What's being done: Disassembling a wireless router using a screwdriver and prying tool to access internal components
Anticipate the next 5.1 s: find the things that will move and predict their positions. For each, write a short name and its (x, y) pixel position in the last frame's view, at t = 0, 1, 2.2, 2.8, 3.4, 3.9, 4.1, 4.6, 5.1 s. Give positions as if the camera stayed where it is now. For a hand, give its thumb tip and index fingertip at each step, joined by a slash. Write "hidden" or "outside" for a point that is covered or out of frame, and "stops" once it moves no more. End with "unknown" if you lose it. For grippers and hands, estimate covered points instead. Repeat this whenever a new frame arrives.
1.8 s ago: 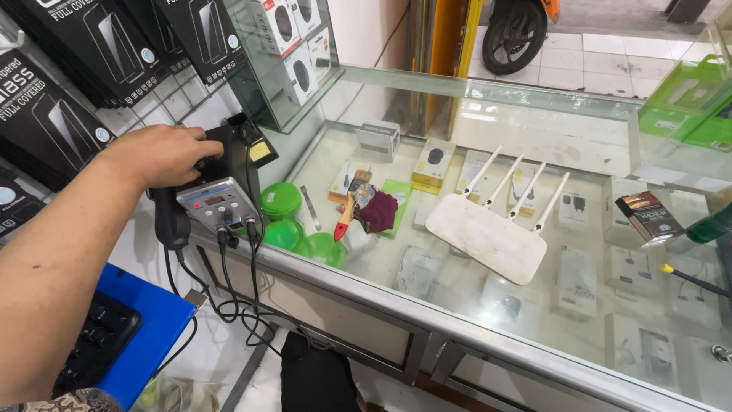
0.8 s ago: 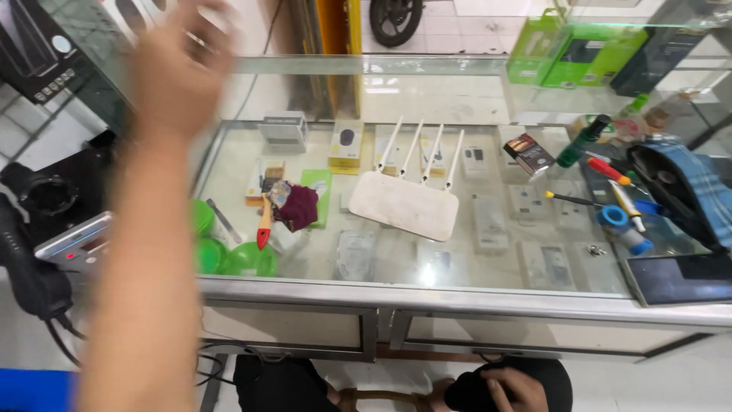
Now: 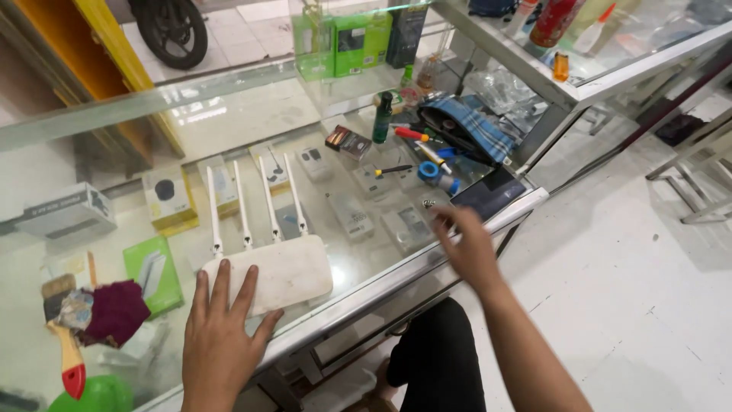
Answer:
white wireless router with four antennas: (269, 277) (270, 278) (263, 273) (329, 258) (282, 291) (282, 293) (281, 292) (263, 279) (272, 270)
red and yellow screwdriver: (414, 135) (403, 123) (187, 376) (250, 311) (194, 332) (210, 324) (174, 314) (126, 217) (191, 238)
left hand: (277, 315)/(251, 268) (262, 301)/(226, 263) (189, 384)/(200, 372) (262, 297)/(253, 268) (217, 321)/(207, 303) (223, 319)/(214, 300) (201, 300)/(176, 295) (147, 220)/(131, 206) (206, 234)/(197, 242)
right hand: (438, 225)/(434, 213) (418, 127)/(411, 126) (290, 303)/(279, 263) (318, 301)/(321, 264) (329, 294)/(333, 257) (325, 298)/(334, 260) (316, 287)/(320, 244) (278, 323)/(233, 268) (274, 288)/(244, 248)

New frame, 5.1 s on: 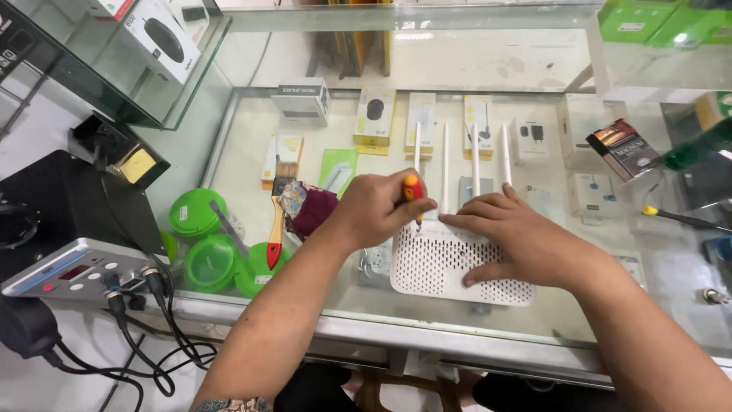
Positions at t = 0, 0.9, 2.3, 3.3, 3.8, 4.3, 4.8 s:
red and yellow screwdriver: (414, 195) (429, 202) hidden hidden hidden (424, 204) hidden
left hand: (433, 201)/(415, 200) (429, 220)/(451, 172) (417, 213)/(410, 222) (521, 197)/(477, 160) (473, 188)/(472, 161) (447, 218)/(433, 208) (429, 211)/(448, 192)
right hand: (460, 285)/(448, 223) (464, 283)/(441, 219) (465, 286)/(454, 225) (461, 286)/(453, 228) (421, 222)/(417, 215) (421, 241)/(414, 213) (428, 225)/(419, 227)

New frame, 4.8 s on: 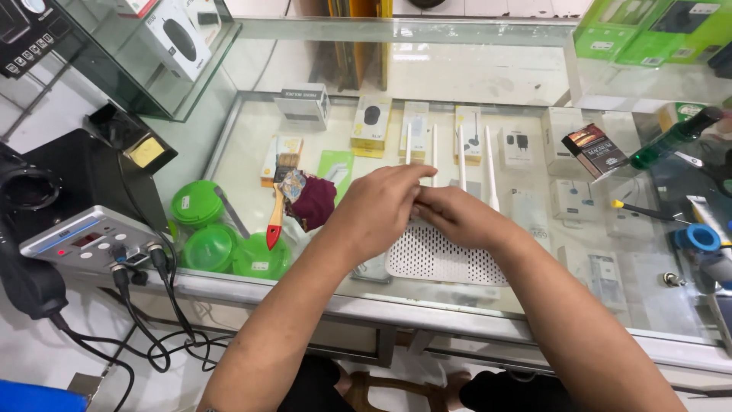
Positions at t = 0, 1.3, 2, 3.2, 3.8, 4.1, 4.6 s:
red and yellow screwdriver: hidden hidden hidden (451, 164) (471, 151) (473, 150) (659, 230)
left hand: (418, 190)/(435, 174) (439, 193)/(411, 185) (424, 187)/(415, 194) (386, 130)/(389, 158) (427, 194)/(434, 183) (420, 188)/(423, 182) (394, 155)/(404, 153)
right hand: (418, 211)/(409, 213) (417, 214)/(414, 202) (415, 221)/(416, 218) (442, 187)/(438, 137) (461, 159)/(468, 142) (461, 156)/(470, 140) (631, 238)/(645, 235)

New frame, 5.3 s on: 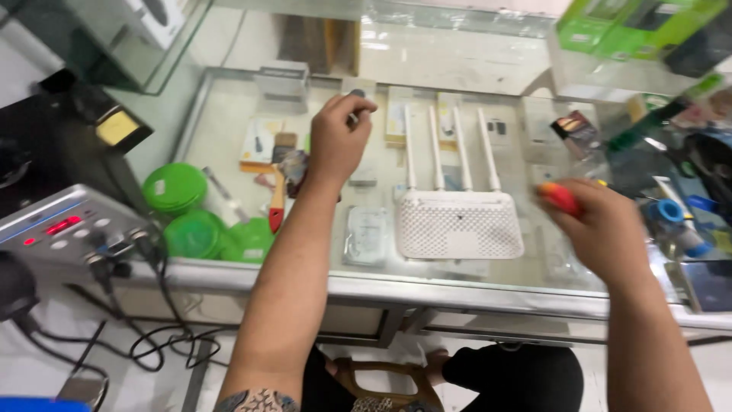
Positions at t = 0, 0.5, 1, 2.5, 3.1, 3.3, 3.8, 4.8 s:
white wireless router with four antennas: (460, 225) (460, 225) (460, 225) (466, 222) (452, 211) stops
red and yellow screwdriver: (558, 198) (416, 135) (545, 138) (538, 163) (514, 168) (507, 169) (507, 163) hidden
left hand: (364, 114)/(374, 107) (363, 141)/(369, 143) (370, 153)/(370, 157) (480, 261)/(489, 187) (466, 246)/(473, 176) (461, 244)/(472, 173) (493, 188)/(503, 147) (520, 162)/(513, 146)
right hand: (537, 205)/(538, 197) (407, 148)/(404, 136) (530, 142)/(523, 136) (530, 177)/(527, 163) (506, 182)/(502, 169) (504, 180)/(501, 172) (506, 180)/(502, 177) (494, 185)/(493, 181)

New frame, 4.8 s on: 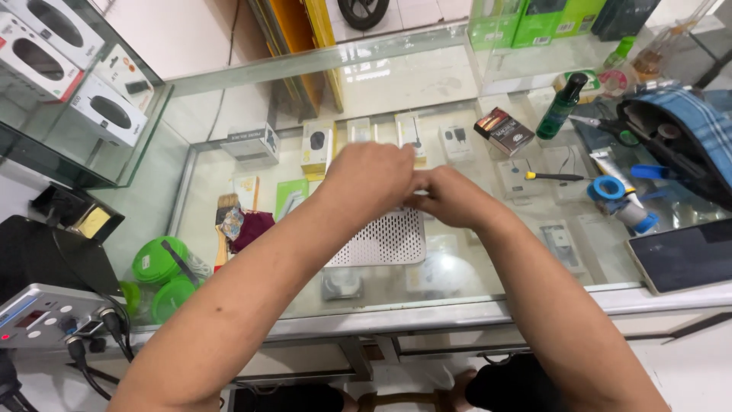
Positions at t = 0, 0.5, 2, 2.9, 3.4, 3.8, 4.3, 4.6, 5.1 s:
red and yellow screwdriver: hidden hidden hidden hidden hidden (402, 188) (424, 141) (435, 135) (431, 135)
small round metal magnet: (300, 206) (300, 206) (300, 206) (300, 206) (300, 206) (300, 206) (300, 206) (333, 204) (398, 200)
left hand: (404, 178)/(397, 164) (402, 166)/(391, 162) (406, 164)/(401, 157) (401, 160)/(394, 165) (409, 165)/(397, 160) (406, 167)/(394, 145) (264, 217)/(276, 204) (301, 208)/(299, 202) (395, 204)/(401, 187)
right hand: (403, 200)/(405, 196) (400, 196)/(400, 186) (411, 193)/(401, 183) (406, 205)/(395, 192) (408, 200)/(401, 192) (405, 192)/(395, 190) (424, 159)/(430, 158) (434, 156)/(440, 149) (432, 156)/(438, 146)

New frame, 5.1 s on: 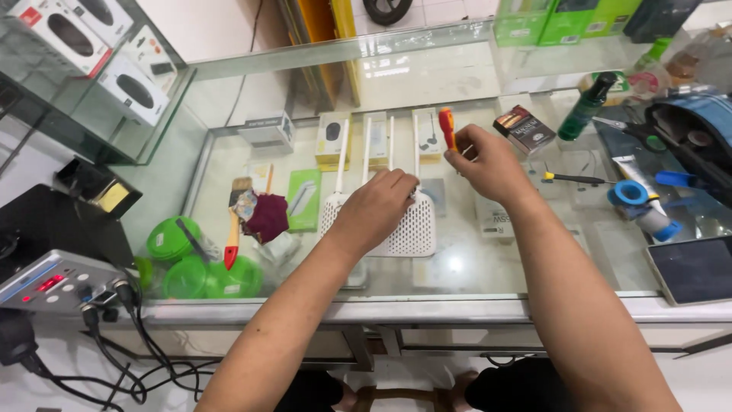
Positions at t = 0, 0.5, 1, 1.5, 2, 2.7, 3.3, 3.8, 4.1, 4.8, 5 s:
red and yellow screwdriver: (448, 134) (442, 134) (447, 137) (430, 168) (426, 174) stops
small round metal magnet: (412, 197) (405, 189) (397, 181) (400, 191) (407, 196) stops
left hand: (408, 200)/(416, 184) (415, 196)/(423, 201) (393, 183)/(402, 175) (398, 198)/(405, 186) (400, 199)/(406, 188) stops
right hand: (449, 155)/(455, 145) (447, 158)/(450, 148) (447, 160)/(448, 150) (425, 189)/(422, 175) (421, 192)/(417, 177) (422, 190)/(417, 175) (422, 194)/(415, 178) stops

